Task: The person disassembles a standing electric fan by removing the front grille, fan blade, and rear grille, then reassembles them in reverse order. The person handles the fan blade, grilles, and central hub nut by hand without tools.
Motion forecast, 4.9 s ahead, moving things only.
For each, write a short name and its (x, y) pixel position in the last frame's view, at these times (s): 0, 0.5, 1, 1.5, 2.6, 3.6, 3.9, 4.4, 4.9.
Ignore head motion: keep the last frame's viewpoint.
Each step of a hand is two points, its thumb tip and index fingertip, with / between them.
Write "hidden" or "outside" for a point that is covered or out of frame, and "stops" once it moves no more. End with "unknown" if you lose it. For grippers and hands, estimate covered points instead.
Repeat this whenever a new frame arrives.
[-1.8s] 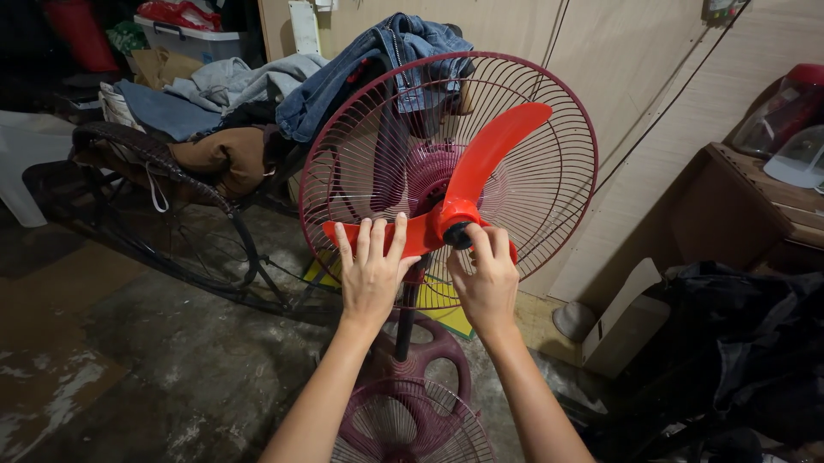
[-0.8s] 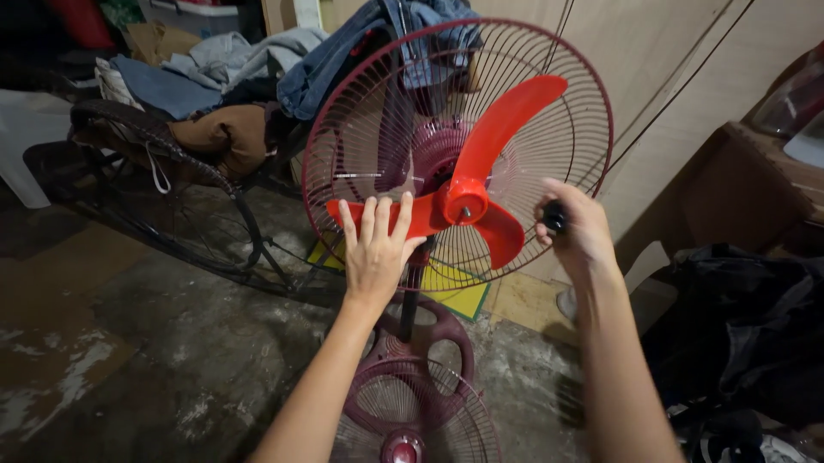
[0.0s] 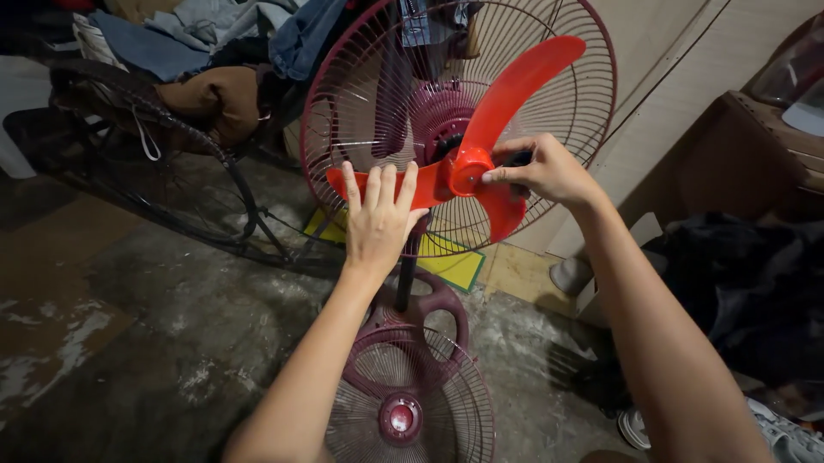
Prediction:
red three-blade fan propeller: (470, 171) (485, 268) (416, 428) (397, 445) (382, 456) stops
black blade cap nut: (518, 158) (543, 225) (445, 421) (425, 443) stops
left hand: (423, 213)/(410, 163) (438, 279)/(430, 223) (342, 367)/(348, 320) (363, 373)/(360, 338) (403, 311)/(404, 273) (327, 230)/(299, 200) (327, 223)/(294, 206) (328, 233)/(309, 214) (348, 238)/(335, 235)
right hand: (486, 179)/(486, 164) (511, 238)/(512, 224) (428, 428)/(429, 428) (426, 423)/(416, 435) (510, 227)/(524, 198) (453, 174)/(467, 177) (438, 169)/(461, 189) (440, 172)/(483, 159) (430, 151)/(474, 161)

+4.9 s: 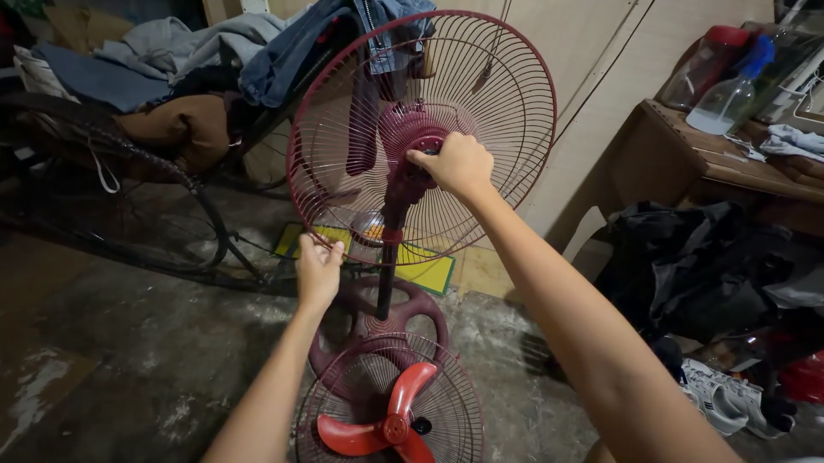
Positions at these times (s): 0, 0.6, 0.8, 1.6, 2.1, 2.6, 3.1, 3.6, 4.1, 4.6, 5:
left hand: (340, 241)/(326, 241) (354, 239)/(354, 247) (353, 237)/(353, 247) (348, 234)/(346, 244) stops
right hand: (409, 157)/(447, 163) (412, 157)/(453, 153) (409, 158)/(451, 147) (418, 180)/(426, 143) (410, 170)/(437, 150) (411, 170)/(443, 149) (403, 171)/(439, 149) (404, 164)/(450, 154) (420, 149)/(448, 163) (423, 149)/(454, 164) (412, 159)/(445, 155)

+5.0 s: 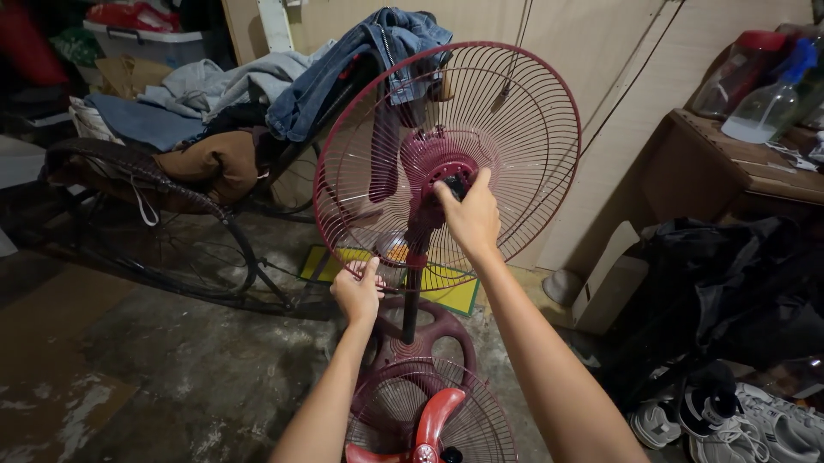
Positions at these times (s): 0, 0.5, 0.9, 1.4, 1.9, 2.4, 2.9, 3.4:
right hand: (438, 186)/(471, 182) (457, 172)/(480, 185) (437, 191)/(477, 176) (441, 189)/(477, 168) (446, 185)/(477, 177) (450, 183)/(479, 186) (450, 174)/(476, 184) (432, 200)/(475, 173)

